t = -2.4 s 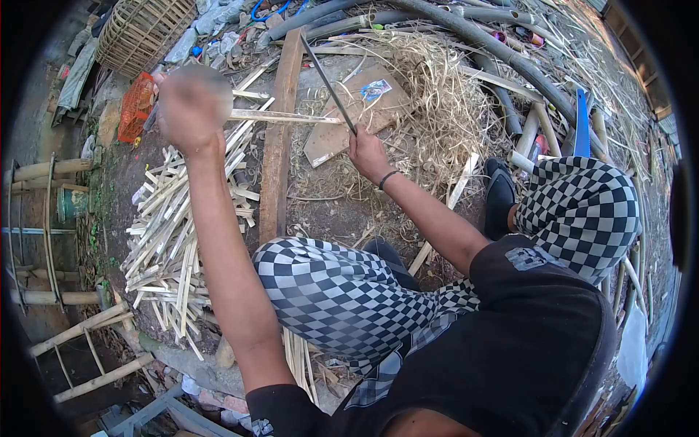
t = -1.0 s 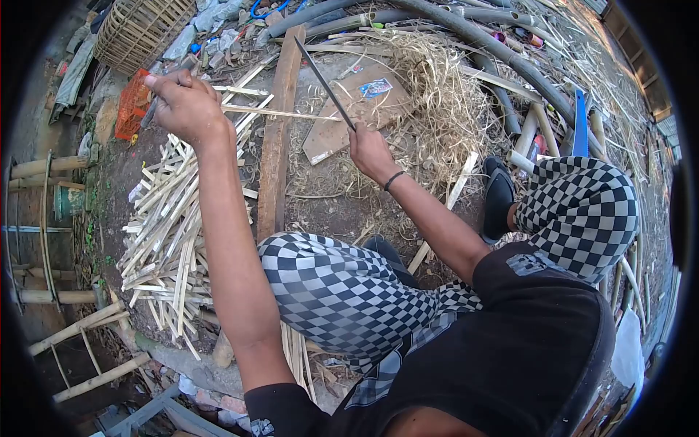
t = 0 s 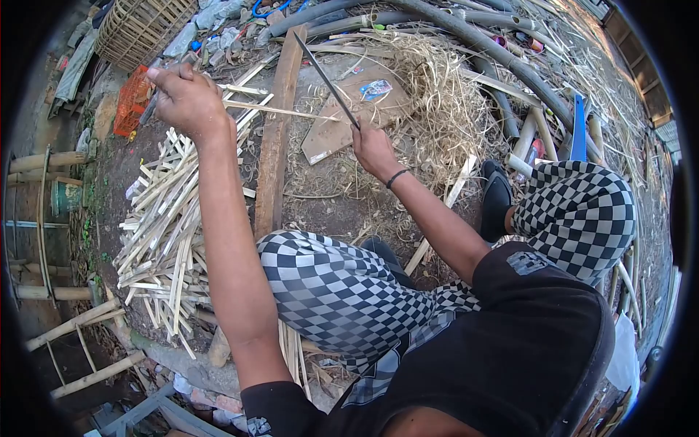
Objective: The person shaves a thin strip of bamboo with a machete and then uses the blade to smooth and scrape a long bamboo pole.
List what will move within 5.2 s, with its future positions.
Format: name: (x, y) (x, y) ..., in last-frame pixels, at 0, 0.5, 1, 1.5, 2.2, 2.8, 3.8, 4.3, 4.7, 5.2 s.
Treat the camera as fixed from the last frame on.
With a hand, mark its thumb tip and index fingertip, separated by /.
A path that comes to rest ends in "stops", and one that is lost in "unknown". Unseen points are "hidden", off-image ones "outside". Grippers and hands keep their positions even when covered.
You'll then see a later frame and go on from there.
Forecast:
machete: (336, 97) (341, 100) (346, 99) (340, 107) (358, 136) (290, 106) (277, 111) (279, 90) (282, 114) (284, 105)
thin bamboo strip: (265, 108) (263, 110) (265, 114) (266, 111) (250, 126) (251, 128) (263, 131) (267, 123) (251, 133) (249, 128)
left hand: (153, 66)/(190, 74) (151, 69)/(188, 76) (166, 60)/(195, 94) (172, 48)/(200, 85) (147, 74)/(195, 81) (170, 59)/(208, 93) (205, 41)/(231, 91) (218, 31)/(239, 83) (192, 45)/(220, 90) (178, 49)/(212, 88)
right hand: (356, 129)/(359, 134) (358, 134)/(360, 135) (359, 124)/(366, 130) (353, 133)/(362, 143) (367, 152)/(370, 154) (311, 145)/(321, 147) (295, 124)/(304, 125) (292, 115)/(303, 116) (301, 132)/(309, 131) (301, 120)/(313, 126)

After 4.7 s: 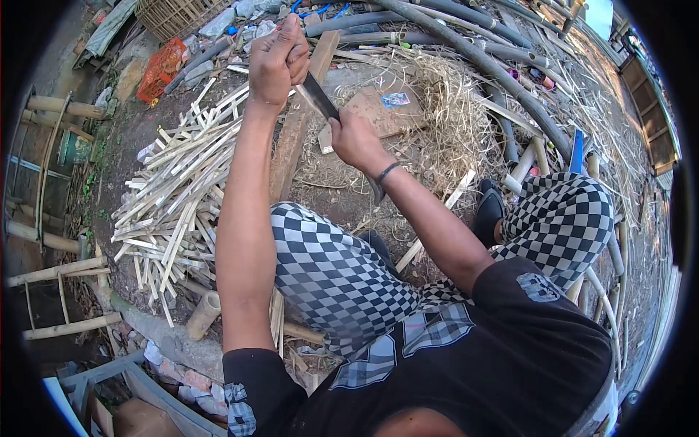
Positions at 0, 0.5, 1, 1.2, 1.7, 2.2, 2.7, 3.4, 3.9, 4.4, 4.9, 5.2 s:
machete: (319, 96) (322, 90) (318, 79) (329, 97) (331, 96) (329, 94) (328, 93) (341, 116) (354, 124) (359, 129) (353, 122) (321, 57)
thin bamboo strip: (305, 94) (302, 91) (302, 90) (301, 92) (304, 89) (304, 91) (305, 89) (285, 91) (289, 88) (291, 91) (293, 91) (287, 89)
left hand: (279, 16)/(287, 57) (266, 15)/(281, 54) (277, 11)/(287, 51) (271, 9)/(284, 49) (276, 5)/(286, 44) (271, 6)/(283, 45) (277, 11)/(284, 46) (247, 15)/(255, 48) (259, 10)/(264, 43) (254, 16)/(261, 48) (243, 20)/(257, 48) (234, 25)/(257, 53)
right hand: (332, 114)/(338, 116) (334, 104)/(342, 113) (327, 93)/(332, 97) (343, 115)/(349, 118) (342, 109)/(347, 113) (344, 111)/(350, 114) (337, 106)/(343, 109) (350, 131)/(357, 133) (363, 136)/(369, 135) (367, 146)/(371, 148) (363, 135)/(370, 138) (331, 86)/(337, 91)

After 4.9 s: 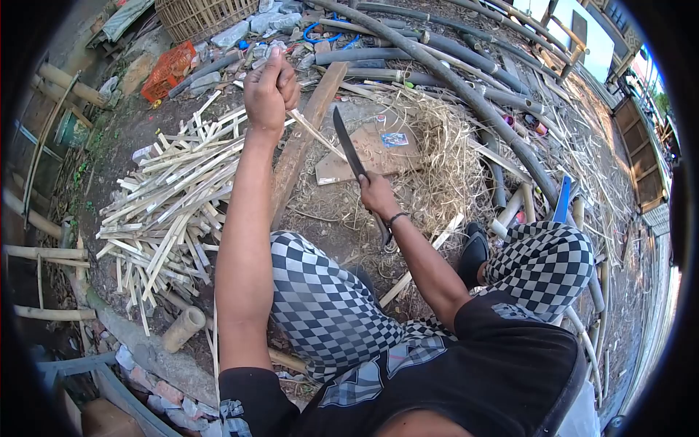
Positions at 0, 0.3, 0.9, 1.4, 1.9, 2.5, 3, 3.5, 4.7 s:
machete: (353, 158) (338, 96) (326, 141) (350, 139) (363, 146) (381, 148) (358, 142) (325, 134) (325, 143)
thin bamboo strip: (309, 128) (304, 125) (303, 126) (332, 135) (338, 136) (338, 136) (343, 127) (331, 131) (328, 132)
left hand: (272, 45)/(280, 77) (262, 49)/(280, 83) (255, 51)/(279, 83) (311, 68)/(314, 99) (298, 68)/(310, 104) (283, 70)/(305, 104) (311, 60)/(327, 91) (298, 57)/(300, 99) (271, 52)/(278, 90)
right hand: (361, 172)/(367, 176) (345, 127)/(348, 131) (338, 161)/(345, 162) (358, 164)/(360, 168) (370, 165)/(371, 172) (382, 164)/(381, 169) (367, 166)/(368, 166) (339, 169)/(343, 160) (341, 175)/(341, 166)

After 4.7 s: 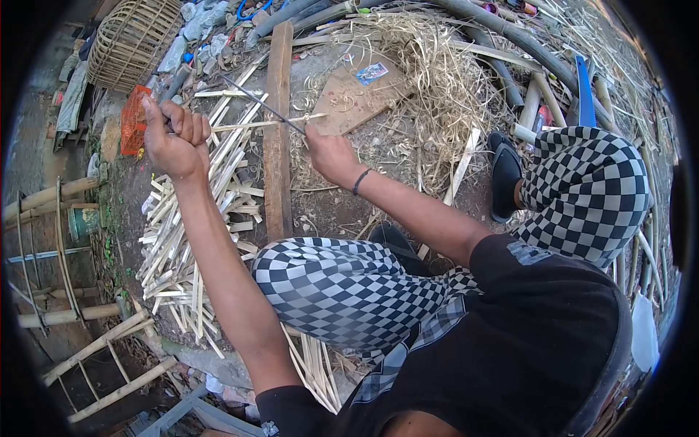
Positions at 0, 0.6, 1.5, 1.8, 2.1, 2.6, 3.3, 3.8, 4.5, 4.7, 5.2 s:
machete: (284, 120) (308, 127) (246, 117) (269, 114) (248, 116) (260, 120) (326, 113) (351, 124) (337, 135) (322, 136) (313, 140)
thin bamboo strip: (251, 125) (240, 126) (230, 137) (230, 138) (229, 134) (229, 135) (234, 135) (241, 134) (235, 138) stops
left hand: (142, 97)/(173, 123) (123, 123)/(156, 128) (124, 145)/(152, 149) (125, 141)/(153, 147) (125, 131)/(151, 137) (127, 138)/(152, 142) (130, 144)/(153, 148) (127, 131)/(151, 149) stops
right hand: (317, 144)/(314, 134) (328, 149)/(332, 147) (275, 143)/(272, 133) (291, 142)/(287, 132) (284, 140)/(283, 132) (294, 143)/(291, 135) (342, 131)/(342, 126) (363, 138)/(364, 138) (343, 138)/(348, 149) (330, 139)/(337, 152) (324, 143)/(332, 155)

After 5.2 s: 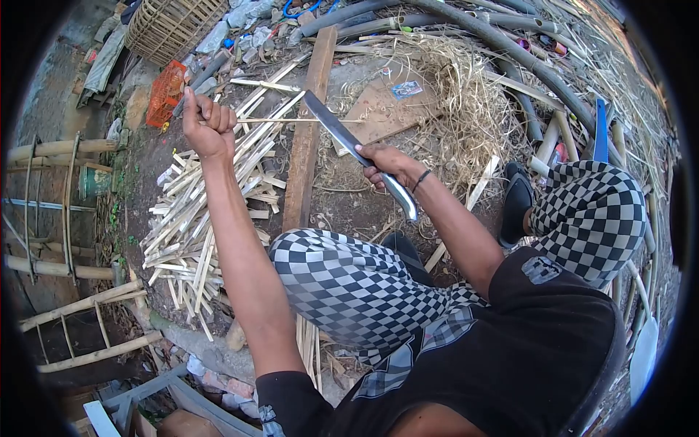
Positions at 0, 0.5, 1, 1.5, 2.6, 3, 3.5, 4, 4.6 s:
machete: (347, 140) (385, 154) (383, 157) (376, 154) (282, 116) (313, 111) (325, 119) (336, 123) (375, 121)
left hand: (181, 88)/(203, 114) (175, 102)/(197, 122) (174, 101)/(196, 117) (178, 94)/(200, 114) (192, 82)/(214, 107) (188, 72)/(212, 97) (180, 82)/(206, 97) (174, 92)/(200, 104) (172, 108)/(196, 117)
right hand: (357, 145)/(362, 157) (393, 158)/(396, 166) (393, 164)/(398, 171) (387, 160)/(390, 169) (326, 148)/(319, 134) (342, 140)/(339, 131) (354, 143)/(353, 137) (360, 149)/(359, 142) (384, 131)/(389, 134)

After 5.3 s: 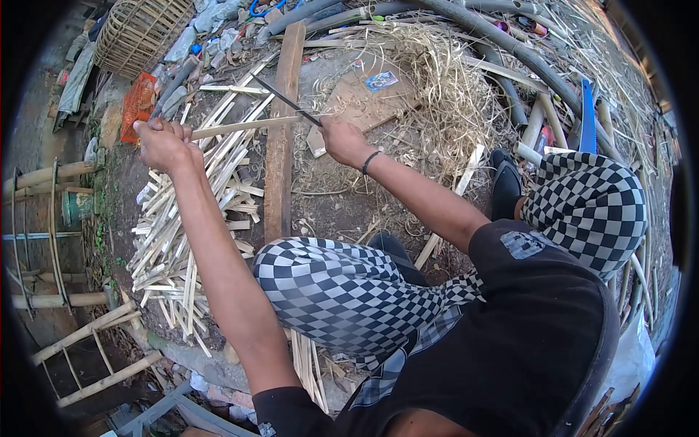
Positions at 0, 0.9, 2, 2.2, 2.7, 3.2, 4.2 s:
machete: (303, 113) (331, 110) (331, 117) (313, 110) (334, 115) (323, 117) (298, 146)
thin bamboo strip: (238, 127) (246, 137) (247, 130) (247, 129) (252, 133) (250, 132) (241, 135)
left hand: (136, 118)/(159, 124) (141, 141)/(158, 147) unknown
right hand: (329, 129)/(332, 127) (347, 124)/(347, 120) (347, 137)/(348, 133) (336, 125)/(336, 121) (351, 131)/(352, 127) (356, 139)/(351, 128) (308, 153)/(321, 168)

